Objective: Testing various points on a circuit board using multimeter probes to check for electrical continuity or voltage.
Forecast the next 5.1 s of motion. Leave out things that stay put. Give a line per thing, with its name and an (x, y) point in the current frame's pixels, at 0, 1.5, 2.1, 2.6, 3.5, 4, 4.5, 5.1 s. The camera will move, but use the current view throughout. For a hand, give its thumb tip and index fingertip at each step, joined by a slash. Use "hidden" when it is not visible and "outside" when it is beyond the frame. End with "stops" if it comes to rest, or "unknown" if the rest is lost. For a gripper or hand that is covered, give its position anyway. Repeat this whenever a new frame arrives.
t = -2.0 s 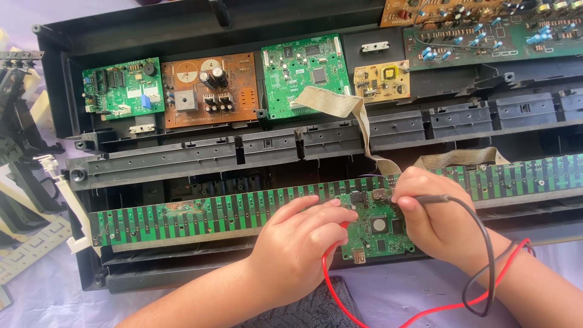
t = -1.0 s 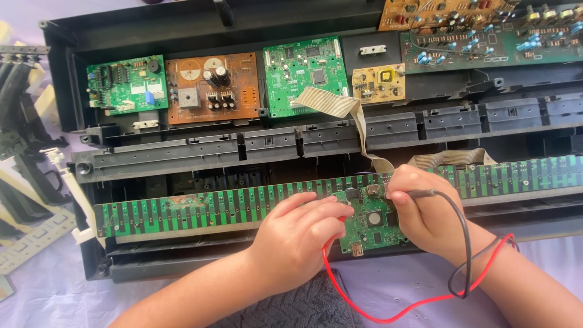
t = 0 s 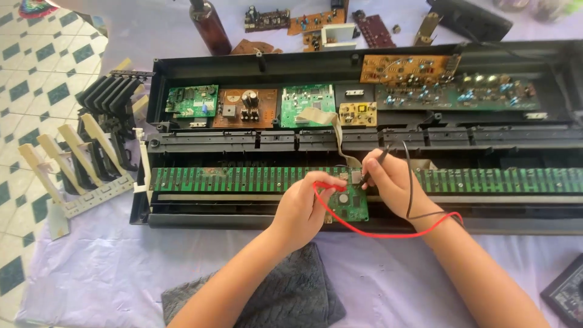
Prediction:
red multimeter probe: (330, 186) (325, 182) (323, 176) stops
black multimeter probe: (374, 167) (379, 193) (385, 196) (381, 196) (385, 198) (388, 195) (389, 196) (384, 199)
left hand: (332, 188)/(332, 185) (321, 185)/(324, 182) (319, 179)/(321, 176) stops
right hand: (370, 159)/(362, 176) (368, 190)/(367, 190) (374, 192)/(372, 194) (372, 190)/(372, 195) (379, 190)/(372, 198) (384, 188)/(377, 192) (382, 190)/(375, 195) (374, 193)/(371, 196)

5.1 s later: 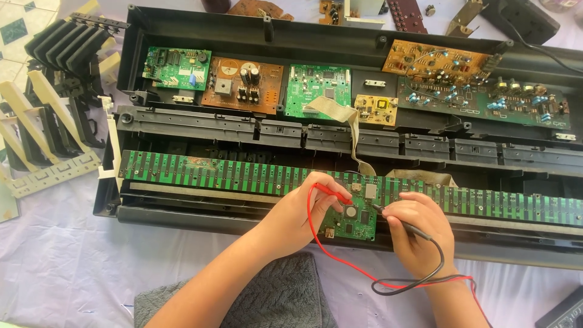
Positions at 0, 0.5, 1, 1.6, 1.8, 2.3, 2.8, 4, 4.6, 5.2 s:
red multimeter probe: (334, 194) (335, 194) (334, 194) (335, 194) (335, 194) (334, 193) (334, 194) (341, 204) (348, 220) (347, 219)
left hand: (332, 198)/(338, 193) (332, 198)/(338, 193) (332, 199)/(336, 194) (332, 198)/(338, 195) (333, 199)/(338, 196) (333, 199)/(337, 195) (333, 198)/(338, 195) (339, 206)/(343, 204) (349, 223)/(352, 222) (349, 220)/(358, 220)

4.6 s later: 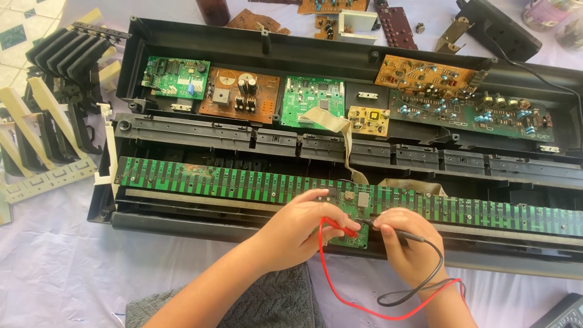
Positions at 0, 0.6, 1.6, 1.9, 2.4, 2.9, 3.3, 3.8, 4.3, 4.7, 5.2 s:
black multimeter probe: (395, 232) (399, 232) (400, 235) (400, 232) (396, 232) (396, 228) (395, 225) (394, 222) (395, 219) (395, 217) (403, 224)
right hand: (385, 225)/(378, 227) (388, 223)/(379, 228) (388, 225)/(380, 237) (387, 222)/(378, 233) (386, 224)/(378, 233) (384, 219)/(376, 229) (384, 219)/(375, 227) (384, 214)/(376, 221) (384, 212)/(375, 219) (379, 206)/(373, 214) (399, 215)/(387, 225)

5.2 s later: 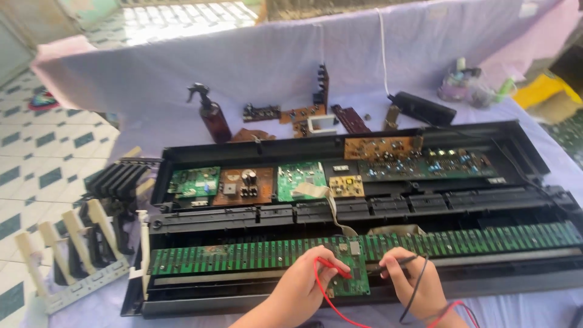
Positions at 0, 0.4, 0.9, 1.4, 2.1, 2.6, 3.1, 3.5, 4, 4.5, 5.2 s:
right hand: (387, 256)/(382, 269) (383, 265)/(379, 275) (381, 264)/(377, 273) (386, 263)/(382, 274) (385, 263)/(382, 276) (383, 264)/(380, 276) (379, 269)/(377, 278) (379, 269)/(376, 275) (381, 266)/(378, 274) (385, 258)/(380, 266) (381, 261)/(375, 267)

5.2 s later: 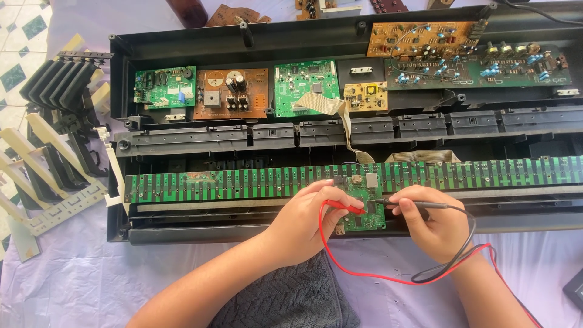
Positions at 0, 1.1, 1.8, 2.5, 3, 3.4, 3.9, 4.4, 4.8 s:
red multimeter probe: (344, 206) (340, 200) (335, 194) (331, 191) (329, 193) (328, 195) (333, 203) (335, 208) (339, 215)
black multimeter probe: (414, 203) (407, 219) (395, 228) (407, 221) (406, 216) (405, 214) (402, 215) (399, 211) (396, 210)
left hand: (346, 208)/(348, 207) (339, 202)/(344, 201) (334, 197)/(339, 193) (329, 192)/(333, 191) (328, 193)/(331, 194) (329, 195)/(332, 194) (335, 203)/(340, 205) (339, 208)/(344, 209) (345, 213)/(349, 215)
right hand: (403, 198)/(393, 203) (395, 215)/(385, 217) (382, 225)/(375, 222) (394, 215)/(386, 217) (393, 211)/(385, 211) (391, 210)/(384, 209) (386, 210)/(381, 208) stops

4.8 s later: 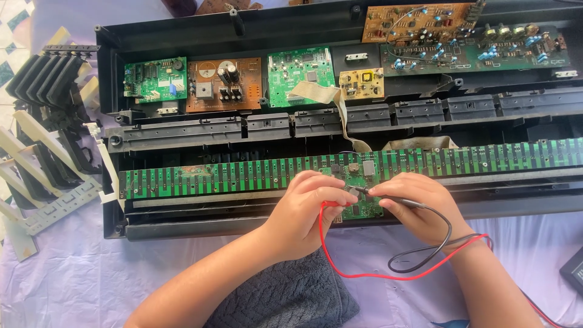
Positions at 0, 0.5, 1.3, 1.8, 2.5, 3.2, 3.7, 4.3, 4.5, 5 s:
red multimeter probe: (335, 204) (337, 211) (334, 199) (331, 193) (330, 189) (323, 182) (328, 188) (333, 195) (334, 196) (343, 204)
black multimeter probe: (393, 198) (390, 199) (411, 194) (409, 201) (400, 205) (404, 196) (410, 196) (419, 195) stops
left hand: (341, 202)/(345, 204) (345, 207)/(352, 208) (336, 199)/(340, 198) (335, 193)/(339, 191) (333, 190)/(338, 186) (324, 184)/(333, 179) (327, 188)/(335, 182) (334, 196)/(343, 194) (336, 196)/(344, 194) (344, 204)/(351, 201)
right hand: (380, 198)/(374, 195) (377, 201)/(369, 196) (397, 188)/(387, 193) (394, 195)/(386, 201) (386, 204)/(379, 205) (390, 195)/(381, 193) (396, 193)/(385, 198) (402, 189)/(393, 201) stops

